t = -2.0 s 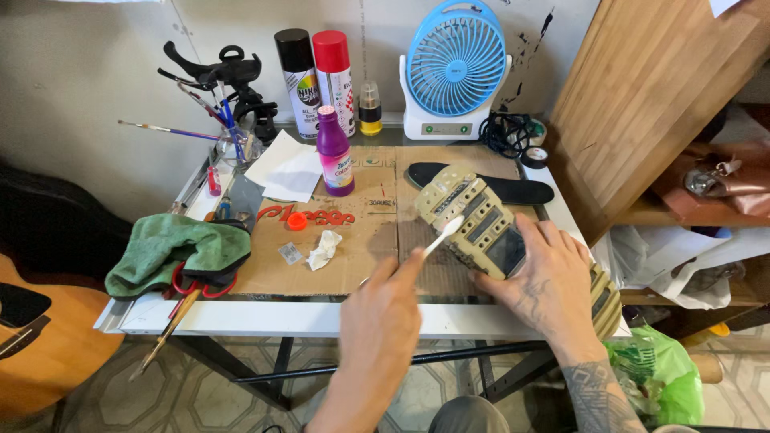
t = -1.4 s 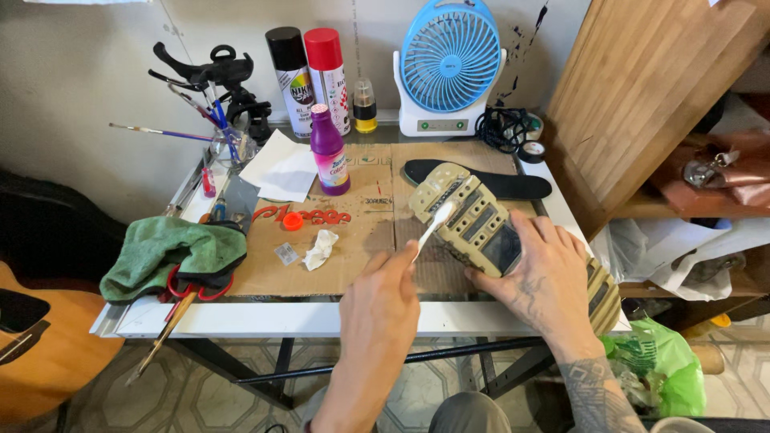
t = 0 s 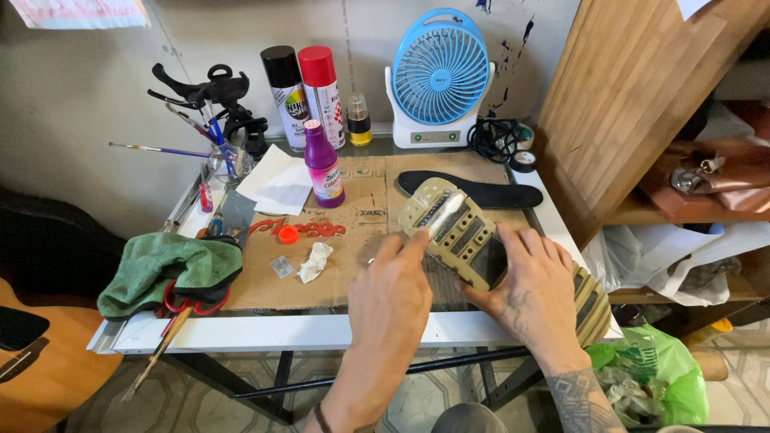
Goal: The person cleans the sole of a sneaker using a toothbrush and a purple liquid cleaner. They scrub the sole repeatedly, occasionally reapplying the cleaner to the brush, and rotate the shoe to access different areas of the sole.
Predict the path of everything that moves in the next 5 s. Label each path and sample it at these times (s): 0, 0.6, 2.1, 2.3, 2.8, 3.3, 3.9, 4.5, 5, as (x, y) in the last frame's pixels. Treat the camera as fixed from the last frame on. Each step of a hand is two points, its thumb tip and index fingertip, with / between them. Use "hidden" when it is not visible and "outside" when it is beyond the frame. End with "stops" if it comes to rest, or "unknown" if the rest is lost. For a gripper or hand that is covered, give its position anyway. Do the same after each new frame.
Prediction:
sneaker with tan treaded sole: (496, 260) (495, 269) (498, 278) (502, 279) (504, 268) (503, 267) (504, 265) (513, 256) (513, 258)
red and white toothbrush: (428, 233) (397, 236) (344, 283) (347, 286) (338, 296) stops
green and black cloth: (168, 272) (168, 272) (168, 272) (168, 272) (168, 272) (168, 272) (170, 240) (122, 290) (122, 290)
left hand: (414, 260)/(423, 229) (387, 252)/(390, 231) (341, 300)/(335, 279) (339, 296)/(334, 278) (334, 293)/(329, 274) (271, 253)/(269, 236) (154, 238)/(146, 219) (209, 227)/(215, 218) (220, 240)/(214, 230)
right hand: (462, 289)/(499, 229) (461, 299)/(493, 233) (456, 301)/(488, 237) (462, 302)/(493, 239) (470, 302)/(496, 243) (470, 307)/(500, 228) (476, 297)/(497, 227) (474, 285)/(500, 216) (467, 283)/(499, 213)

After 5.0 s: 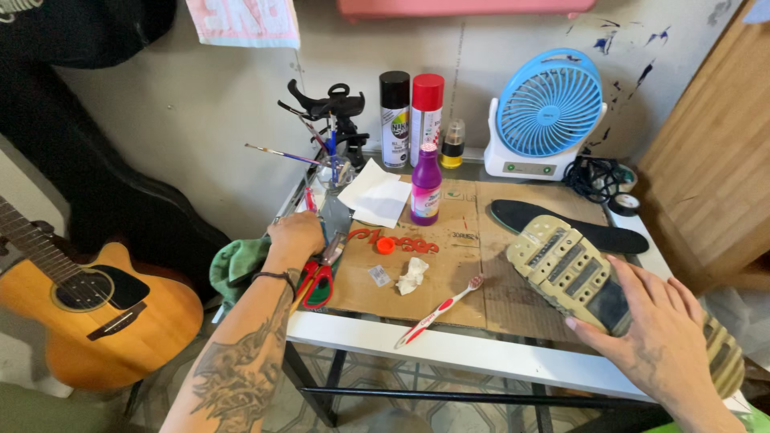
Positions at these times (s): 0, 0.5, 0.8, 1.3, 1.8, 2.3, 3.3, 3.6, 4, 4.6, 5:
sneaker with tan treaded sole: (618, 306) (611, 307) (616, 313) (602, 303) (602, 303) (602, 303) (602, 303) (602, 303) (596, 301) (595, 307) (595, 307)
orange-handled pocket knife: hidden (333, 198) (481, 256) (545, 285) (560, 302) (543, 303) (495, 332) (497, 355) (470, 346) (493, 327) (507, 315)
left hand: (313, 238)/(307, 229) (340, 189)/(326, 183) (462, 229)/(465, 236) (546, 305)/(540, 268) (553, 303)/(545, 256) (536, 296)/(538, 263) (496, 324)/(485, 286) (476, 349)/(465, 330) (476, 350)/(471, 327) (494, 335)/(498, 314) (504, 346)/(506, 318)
right hand: (571, 323)/(616, 257) (572, 332)/(615, 267) (563, 319)/(605, 255) (582, 292)/(582, 270) (570, 324)/(581, 312) (564, 320)/(564, 313) (525, 330)/(518, 332) (562, 329)/(555, 330) (564, 314)/(573, 288) (558, 303)/(560, 284) (562, 306)/(563, 288)

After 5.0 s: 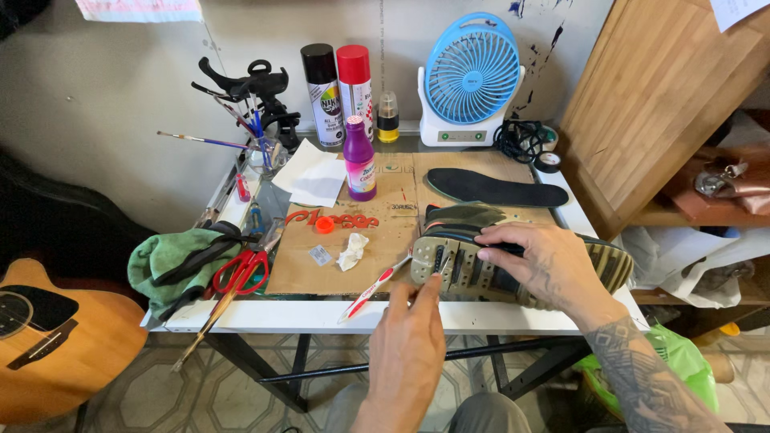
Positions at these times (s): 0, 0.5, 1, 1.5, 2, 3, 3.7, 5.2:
orange-handled pocket knife: (434, 274) (419, 266) (405, 258) (432, 282) (427, 263) (417, 229) (432, 245) hidden
left hand: (434, 303)/(434, 277) (420, 277)/(432, 260) (403, 258)/(415, 250) (442, 314)/(438, 270) (427, 259)/(436, 250) (416, 235)/(426, 226) (429, 251)/(435, 236) (433, 222)/(442, 219)
right hand: (485, 258)/(486, 242) (483, 256)/(484, 241) (486, 256)/(485, 239) (483, 255)/(482, 239) (471, 250)/(488, 233) (474, 239)/(493, 221) stops

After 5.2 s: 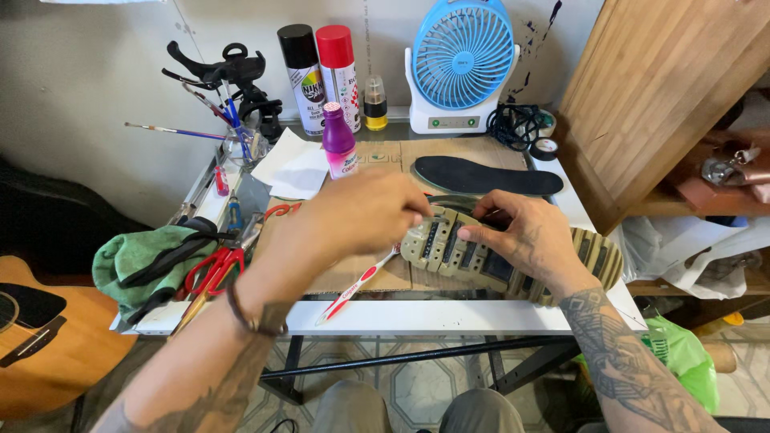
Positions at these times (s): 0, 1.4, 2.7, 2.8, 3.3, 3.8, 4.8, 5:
sneaker with tan treaded sole: (509, 250) (511, 255) (498, 249) (501, 250) (514, 218) (549, 194) (513, 229) (511, 230)
red and white toothbrush: (363, 279) (363, 279) (363, 279) (363, 279) (367, 277) (362, 276) (322, 291) (322, 291)
orange-handled pocket knife: hidden (405, 224) (266, 269) (265, 270) (248, 291) stops
left hand: (413, 218)/(424, 214) (396, 229)/(407, 224) (261, 287)/(261, 263) (259, 291)/(260, 263) (361, 294)/(351, 269) (355, 290)/(345, 266) (409, 248)/(395, 202) (406, 248)/(393, 207)
right hand: (460, 236)/(483, 220) (462, 239)/(482, 221) (505, 284)/(508, 201) (514, 295)/(509, 207) (544, 275)/(554, 196) (584, 224)/(545, 182) (534, 260)/(533, 207) (533, 261)/(528, 210)

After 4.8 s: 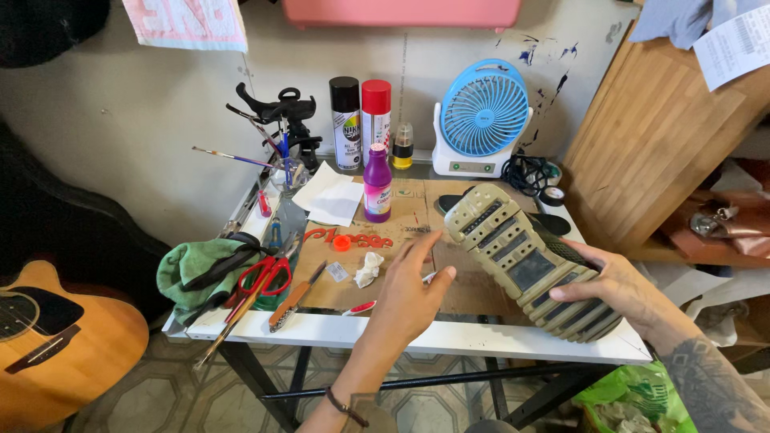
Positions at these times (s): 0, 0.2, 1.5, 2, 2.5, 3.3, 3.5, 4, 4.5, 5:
sneaker with tan treaded sole: (533, 265) (532, 266) (528, 272) (527, 284) (526, 288) stops
red and white toothbrush: (369, 306) (369, 306) (385, 292) (329, 255) (323, 249) (467, 251) (465, 262) (476, 254) (483, 248) (482, 252)
left hand: (450, 272)/(437, 231) (446, 272)/(435, 236) (364, 298)/(361, 296) (318, 276)/(317, 260) (305, 255)/(305, 260) (448, 276)/(454, 256) (444, 284)/(453, 263) (454, 283)/(462, 259) (465, 280)/(471, 252) (466, 286)/(470, 255)
right hand: (554, 293)/(550, 247) (554, 294)/(546, 249) (523, 301)/(525, 238) (524, 266)/(525, 238) (520, 272)/(528, 254) (516, 275)/(518, 250) stops

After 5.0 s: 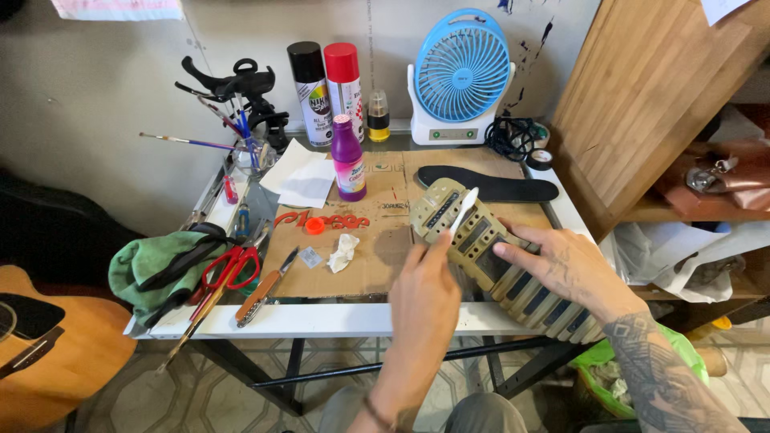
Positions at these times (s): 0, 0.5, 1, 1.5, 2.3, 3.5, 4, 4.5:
red and white toothbrush: (452, 230) (455, 237) (446, 243) (447, 232) (447, 247) (435, 249) (425, 252) (440, 253)
left hand: (441, 265)/(445, 231) (444, 273)/(447, 239) (434, 280)/(439, 241) (433, 275)/(441, 234) (431, 290)/(439, 250) (419, 292)/(428, 251) (409, 292)/(418, 253) (419, 292)/(430, 253)
right hand: (496, 250)/(500, 225) (505, 250)/(506, 226) (503, 249)/(504, 231) (506, 244)/(509, 242) (502, 242)/(506, 235) stops

